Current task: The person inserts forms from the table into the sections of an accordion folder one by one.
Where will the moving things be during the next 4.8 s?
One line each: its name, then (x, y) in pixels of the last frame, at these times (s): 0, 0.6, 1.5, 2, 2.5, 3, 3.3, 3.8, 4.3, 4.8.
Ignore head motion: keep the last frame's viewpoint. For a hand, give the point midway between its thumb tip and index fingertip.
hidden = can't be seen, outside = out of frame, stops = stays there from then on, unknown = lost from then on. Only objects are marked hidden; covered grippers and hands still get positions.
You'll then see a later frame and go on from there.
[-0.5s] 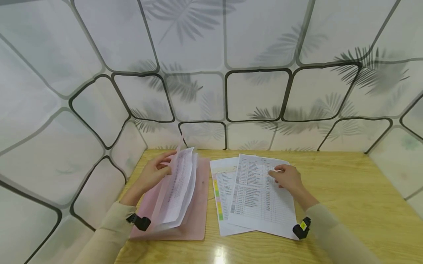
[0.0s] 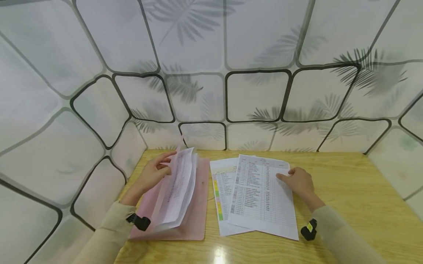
white form with gray table: (263, 194) (263, 194) (268, 195) (270, 196) (270, 198) (270, 198) (270, 196) (262, 187) (251, 184) (239, 184)
right hand: (284, 175) (284, 186) (288, 186) (287, 182) (287, 183) (291, 184) (289, 181) (283, 175) (271, 172) (260, 172)

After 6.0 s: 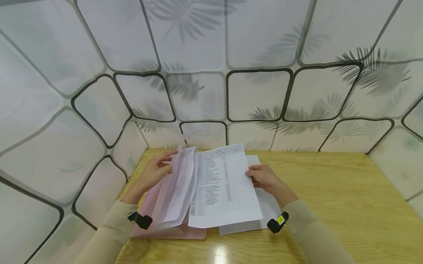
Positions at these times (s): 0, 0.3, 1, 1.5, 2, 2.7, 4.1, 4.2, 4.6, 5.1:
white form with gray table: (224, 185) (219, 186) (215, 185) (208, 188) (207, 188) (201, 189) (198, 191) (197, 191) (195, 191) (193, 191)
right hand: (245, 171) (241, 172) (237, 172) (232, 174) (230, 176) (223, 177) (206, 182) (205, 182) (200, 183) (198, 184)

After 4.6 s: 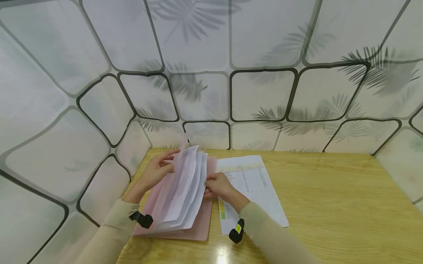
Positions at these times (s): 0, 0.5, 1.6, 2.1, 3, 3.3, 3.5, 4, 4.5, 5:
right hand: (203, 183) (201, 183) (247, 171) (266, 174) (269, 182) (269, 182) (270, 180) (269, 183) (271, 181) (270, 177)

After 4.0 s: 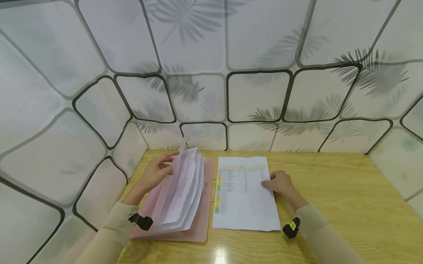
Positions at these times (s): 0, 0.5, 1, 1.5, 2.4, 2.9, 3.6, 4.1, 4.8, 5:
white form with yellow and green stripe: (245, 191) (247, 187) (247, 184) (241, 184) (230, 181) (223, 182) (215, 188) (211, 192) stops
right hand: (266, 183) (268, 181) (267, 177) (260, 175) (248, 171) (243, 174) (235, 177) (225, 180) (220, 180) (219, 181)

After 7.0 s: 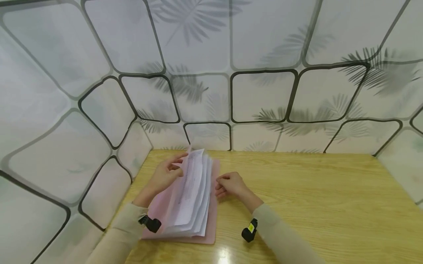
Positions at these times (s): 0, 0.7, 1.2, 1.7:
left hand: (185, 162) (206, 167) (211, 147) (221, 147)
right hand: (217, 181) (254, 166) (266, 150) (261, 148)

